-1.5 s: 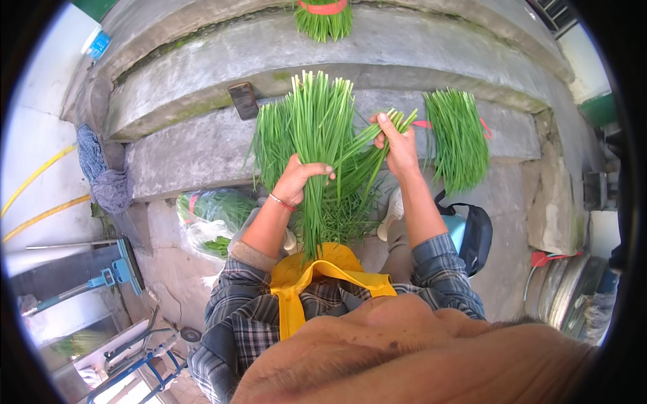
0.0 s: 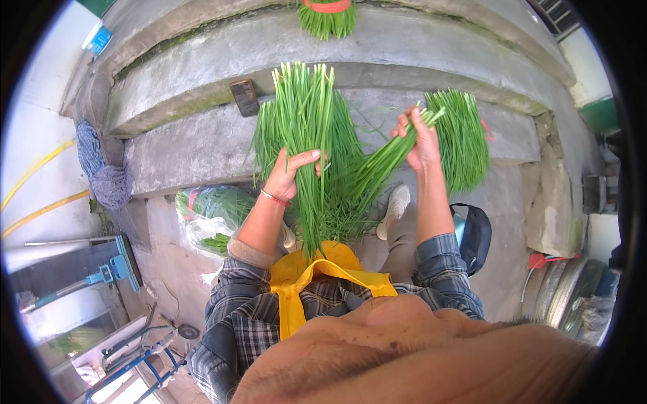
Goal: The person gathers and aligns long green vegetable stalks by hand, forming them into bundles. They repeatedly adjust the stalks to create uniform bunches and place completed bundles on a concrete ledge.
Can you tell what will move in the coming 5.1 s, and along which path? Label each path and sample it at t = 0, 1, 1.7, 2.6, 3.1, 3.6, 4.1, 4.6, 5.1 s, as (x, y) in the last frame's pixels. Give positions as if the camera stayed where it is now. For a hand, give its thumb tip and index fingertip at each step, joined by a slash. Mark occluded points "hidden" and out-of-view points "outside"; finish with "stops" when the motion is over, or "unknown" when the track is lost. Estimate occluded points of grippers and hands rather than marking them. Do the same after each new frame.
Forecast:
large bunch of green chives: (305, 139) (335, 150) (319, 140) (327, 148) (329, 144) (324, 147) (339, 168) (327, 147) (322, 144)
small bunch of green chives: (389, 156) (383, 160) (397, 159) (393, 131) (399, 127) (386, 168) (386, 165) (391, 160) (383, 162)
left hand: (318, 153)/(321, 150) (342, 166)/(344, 161) (332, 160)/(332, 153) (330, 172)/(330, 159) (324, 166)/(322, 154) (329, 159)/(335, 155) (337, 162)/(349, 165) (336, 161)/(337, 151) (332, 158)/(331, 152)
right hand: (412, 108)/(407, 112) (390, 112)/(390, 121) (388, 120)/(384, 122) (381, 124)/(383, 119) (386, 118)/(390, 112) (385, 117)/(386, 122) (386, 118)/(385, 113) (392, 118)/(395, 109) (394, 112)/(388, 116)

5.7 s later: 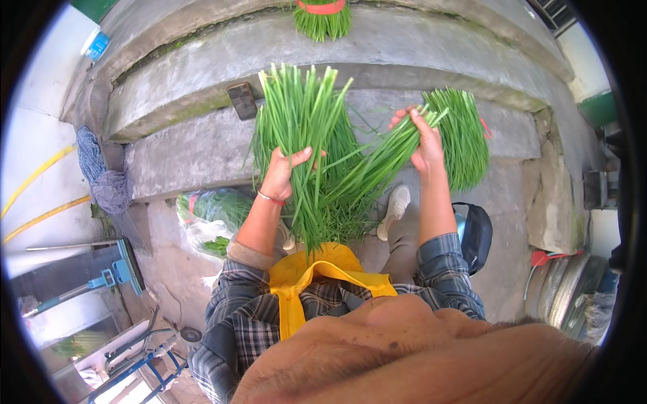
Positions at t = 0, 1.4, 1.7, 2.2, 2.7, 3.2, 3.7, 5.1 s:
large bunch of green chives: (301, 136) (303, 138) (310, 137) (314, 140) (296, 134) (299, 141) (293, 133) (324, 146)
small bunch of green chives: (387, 156) (387, 161) (400, 158) (398, 164) (386, 165) (377, 155) (378, 156) (393, 153)
left hand: (310, 148)/(313, 142) (319, 152)/(317, 145) (321, 157)/(317, 149) (327, 159)/(322, 149) (311, 148)/(308, 140) (310, 146)/(312, 136) (309, 142)/(309, 132) (336, 168)/(335, 159)
right hand: (412, 105)/(406, 104) (409, 109)/(405, 112) (381, 126)/(381, 121) (379, 125)/(380, 129) (414, 115)/(411, 117) (399, 109)/(394, 112) (396, 112)/(392, 114) (390, 122)/(387, 120)

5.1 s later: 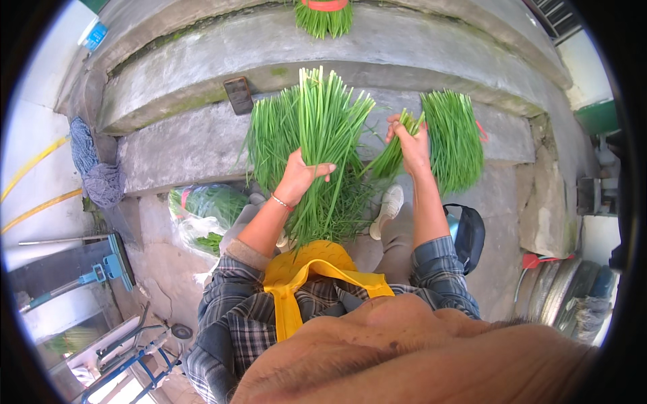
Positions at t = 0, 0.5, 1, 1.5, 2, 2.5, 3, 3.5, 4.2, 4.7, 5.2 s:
large bunch of green chives: (322, 143) (314, 141) (313, 136) (320, 140) (310, 137) (311, 137) (334, 144) (329, 145) (334, 151) (312, 139) (305, 140)
small bunch of green chives: (391, 154) (385, 162) (392, 164) (392, 167) (389, 166) (409, 161) (405, 170) (392, 168) (404, 177) (408, 165) (386, 166)
left hand: (334, 166)/(332, 157) (331, 158)/(327, 152) (327, 158)/(323, 151) (327, 161)/(324, 151) (321, 157)/(317, 147) (322, 159)/(318, 148) (325, 168)/(321, 147) (324, 169)/(322, 150) (327, 174)/(327, 159) (323, 160)/(320, 151) (314, 152)/(315, 147)
right hand: (389, 122)/(386, 120) (386, 118)/(386, 122) (395, 114)/(395, 117) (380, 121)/(380, 115) (429, 111)/(423, 111) (392, 127)/(392, 119) (375, 138)/(380, 131) (384, 124)/(383, 127) (382, 133)/(385, 136) (393, 127)/(393, 126) (385, 123)/(381, 122)

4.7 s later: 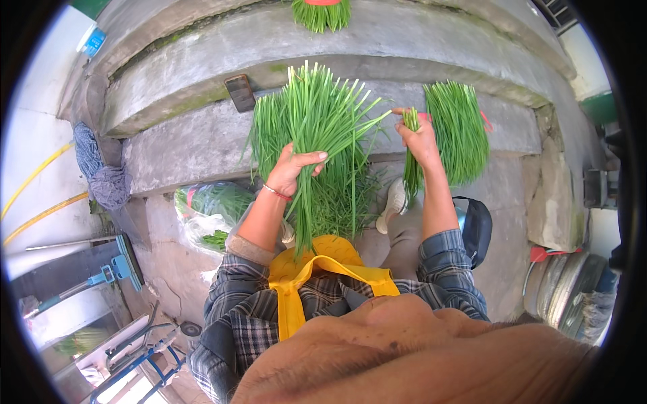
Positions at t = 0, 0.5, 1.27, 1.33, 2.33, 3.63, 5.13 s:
large bunch of green chives: (314, 134) (307, 136) (334, 147) (334, 147) (256, 118) (284, 120) (330, 135)
small bunch of green chives: (412, 159) (390, 160) (379, 158) (379, 157) (396, 146) (428, 163) (393, 157)
left hand: (325, 155)/(323, 146) (316, 147)/(317, 142) (344, 170)/(347, 160) (344, 170)/(347, 159) (272, 126)/(271, 123) (307, 135)/(303, 131) (336, 153)/(336, 152)
right hand: (397, 120)/(396, 119) (387, 116)/(383, 115) (381, 113)/(376, 100) (381, 113)/(375, 101) (450, 117)/(441, 114) (503, 135)/(496, 124) (382, 110)/(389, 122)

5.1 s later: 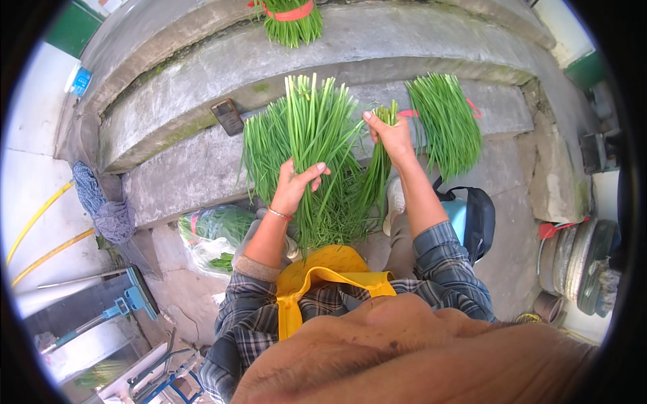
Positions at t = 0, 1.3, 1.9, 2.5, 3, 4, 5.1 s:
large bunch of green chives: (314, 147) (283, 142) (311, 151) (296, 146) (297, 152) (295, 147) (291, 142)
small bunch of green chives: (380, 160) (390, 167) (393, 168) (387, 165) (377, 164) (360, 163) (362, 169)
left hand: (322, 164)/(323, 164) (291, 156)/(294, 155) (307, 177)/(309, 171) (301, 164)/(301, 163) (301, 170)/(304, 163) (306, 158)/(304, 155) (309, 157)/(307, 156)
right hand: (362, 114)/(371, 126) (361, 143)/(361, 143) (359, 133)/(358, 130) (358, 124)/(362, 125) (383, 111)/(378, 106) (368, 115)/(365, 110) (370, 114)/(360, 109)

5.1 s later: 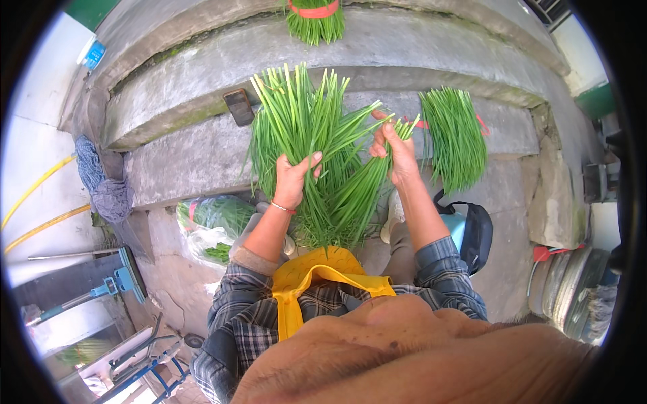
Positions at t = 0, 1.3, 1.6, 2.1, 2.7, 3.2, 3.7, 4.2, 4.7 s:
large bunch of green chives: (304, 139) (272, 134) (282, 137) (299, 137) (301, 140) (297, 141) (300, 139) (321, 146) (308, 146)
small bunch of green chives: (371, 174) (382, 151) (383, 152) (375, 158) (366, 174) (382, 169) (368, 175) (361, 174) (388, 165)
left hand: (320, 156)/(318, 155) (291, 143)/(287, 142) (301, 148)/(298, 141) (321, 155)/(318, 140) (316, 157)/(317, 152) (305, 162)/(312, 154) (312, 160)/(318, 153) (337, 165)/(337, 155) (321, 165)/(325, 158)
right hand: (386, 121)/(376, 114) (424, 113)/(417, 110) (432, 112)/(423, 109) (409, 118)/(402, 115) (361, 144)/(357, 137) (377, 139)/(373, 134) (365, 145)/(358, 139) (360, 144)/(356, 141) (393, 119)/(389, 117)

